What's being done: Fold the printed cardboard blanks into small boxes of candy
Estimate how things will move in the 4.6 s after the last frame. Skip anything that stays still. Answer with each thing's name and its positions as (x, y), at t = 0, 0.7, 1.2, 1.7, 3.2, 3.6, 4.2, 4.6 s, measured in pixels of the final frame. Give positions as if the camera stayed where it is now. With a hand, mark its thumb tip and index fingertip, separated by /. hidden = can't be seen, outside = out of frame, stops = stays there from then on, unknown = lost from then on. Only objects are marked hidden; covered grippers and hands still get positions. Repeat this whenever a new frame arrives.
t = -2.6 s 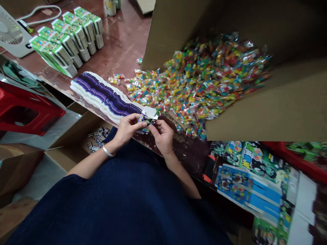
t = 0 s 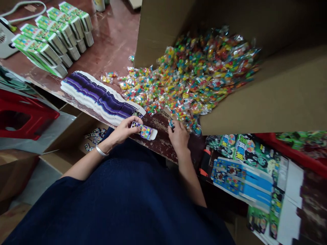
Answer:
small purple printed candy box: (146, 132) (145, 127) (146, 124) (145, 127) hidden hidden hidden hidden
small purple printed candy box: (137, 114) (137, 114) hidden hidden (135, 119) (140, 121) (137, 122) (140, 127)
clear packet of colorful candy: (171, 124) (162, 119) hidden hidden hidden hidden hidden hidden
left hand: (141, 130)/(140, 125) (144, 134)/(144, 126) (144, 131)/(142, 114) (146, 131)/(140, 118) (131, 123)/(133, 112) (138, 126)/(133, 123) (136, 126)/(144, 120) (141, 135)/(146, 128)
right hand: (170, 127)/(170, 122) (167, 117)/(168, 115) (151, 121)/(151, 118) (150, 119)/(153, 117) (144, 113)/(143, 110) (149, 114)/(152, 116) (140, 130)/(140, 125) (141, 130)/(144, 125)

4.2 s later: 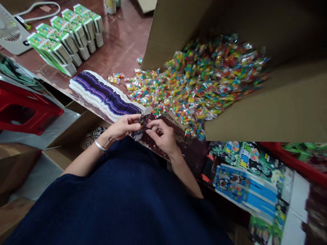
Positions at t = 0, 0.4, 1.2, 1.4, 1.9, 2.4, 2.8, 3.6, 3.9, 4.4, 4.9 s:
small purple printed candy box: (143, 123) (146, 129) (147, 129) (146, 129) (148, 130) (147, 130) (149, 132) (149, 126) (150, 125) (152, 130) (153, 126)
clear packet of colorful candy: hidden hidden hidden hidden hidden hidden hidden (173, 131) (175, 126) (162, 127) hidden
left hand: (144, 128)/(150, 122) (148, 136)/(152, 130) (148, 131)/(147, 119) (149, 130)/(144, 119) (147, 131)/(144, 119) (147, 131)/(149, 116) (147, 130)/(139, 124) (148, 129)/(147, 125) (147, 130)/(148, 124) (149, 133)/(152, 129) (151, 130)/(151, 116)
right hand: (146, 131)/(146, 126) (147, 132)/(150, 127) (152, 122)/(152, 121) (152, 120)/(155, 121) (150, 118)/(153, 120) (153, 119)/(154, 123) (172, 122)/(175, 115) (179, 131)/(176, 133) (181, 122)/(179, 123) (160, 121)/(160, 125) (157, 125)/(156, 116)

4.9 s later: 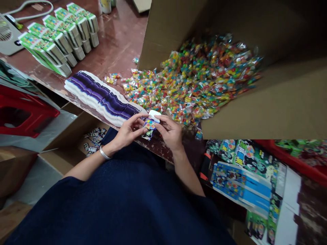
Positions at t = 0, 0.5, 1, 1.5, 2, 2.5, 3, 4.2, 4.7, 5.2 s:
small purple printed candy box: (150, 127) (148, 129) (147, 129) (140, 131) hidden hidden hidden hidden hidden hidden
small purple printed candy box: (138, 117) (138, 117) (138, 117) (138, 117) (138, 117) (139, 121) (141, 128) (143, 131) stops
left hand: (149, 130)/(148, 116) (149, 132)/(146, 122) (146, 133)/(146, 118) (141, 131)/(142, 121) (115, 128)/(117, 117) (134, 125)/(134, 119) (141, 128)/(147, 124) (145, 129)/(145, 121) (143, 128)/(138, 119) (144, 129)/(146, 120)
right hand: (154, 125)/(153, 117) (154, 123)/(154, 116) (149, 120)/(152, 121) (142, 127)/(142, 125) (146, 115)/(144, 111) (149, 115)/(150, 118) (149, 125)/(149, 113) (149, 122)/(149, 125) (145, 120)/(149, 120) (147, 124)/(147, 125)

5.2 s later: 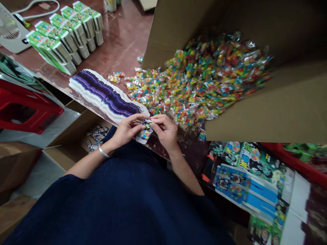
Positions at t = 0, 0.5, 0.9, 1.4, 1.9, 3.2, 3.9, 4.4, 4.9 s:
small purple printed candy box: (146, 130) (147, 121) (149, 123) (153, 125) (151, 127) (136, 131) hidden hidden hidden
small purple printed candy box: hidden hidden hidden (139, 116) (139, 116) (139, 116) (140, 119) (142, 120) (147, 130)
left hand: (147, 128)/(149, 119) (143, 127)/(140, 115) (146, 129)/(148, 120) (150, 130)/(153, 125) (152, 130)/(150, 119) (135, 131)/(138, 124) (132, 123)/(135, 113) (134, 124)/(136, 116) unknown
right hand: (150, 123)/(150, 124) (174, 126)/(179, 125) (176, 121)/(179, 121) (157, 116)/(161, 119) (156, 122)/(156, 118) (146, 125)/(144, 123) (149, 115)/(149, 114) (153, 114)/(152, 115) (158, 120)/(157, 118)

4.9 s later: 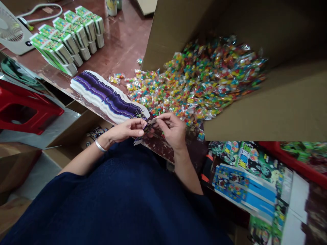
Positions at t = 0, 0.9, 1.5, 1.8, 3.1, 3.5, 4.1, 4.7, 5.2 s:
small purple printed candy box: (146, 129) (146, 120) (146, 128) (144, 129) (147, 120) (152, 125) (150, 126) (147, 125) (143, 127)
clear packet of colorful candy: hidden hidden hidden hidden (172, 136) (166, 120) hidden hidden hidden
right hand: (157, 119)/(156, 118) (150, 121)/(150, 120) (152, 119)/(154, 120) (148, 119)/(152, 120) (170, 132)/(174, 133) (171, 117)/(177, 114) (155, 121)/(155, 120) (149, 117)/(153, 118) (150, 118)/(148, 123)

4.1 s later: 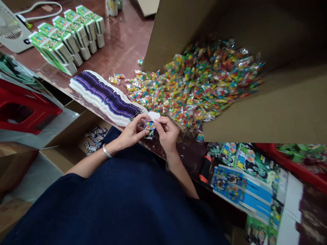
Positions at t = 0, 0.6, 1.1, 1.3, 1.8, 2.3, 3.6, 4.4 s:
small purple printed candy box: (150, 127) (147, 126) (143, 128) (117, 128) hidden hidden hidden hidden
small purple printed candy box: (139, 117) (139, 117) (139, 117) (139, 117) (138, 120) (142, 126) (145, 126) (145, 129)
left hand: (151, 132)/(149, 120) (147, 131)/(146, 115) (143, 130)/(145, 120) (117, 131)/(123, 124) (133, 123)/(137, 114) (144, 130)/(141, 128) (146, 128)/(145, 117) (145, 130)/(141, 117)
right hand: (155, 122)/(155, 121) (149, 118)/(154, 119) (150, 119)/(148, 124) (150, 117)/(148, 115) (147, 116)/(146, 113) (152, 116)/(154, 117) (150, 123)/(150, 117) (148, 118)/(151, 120)

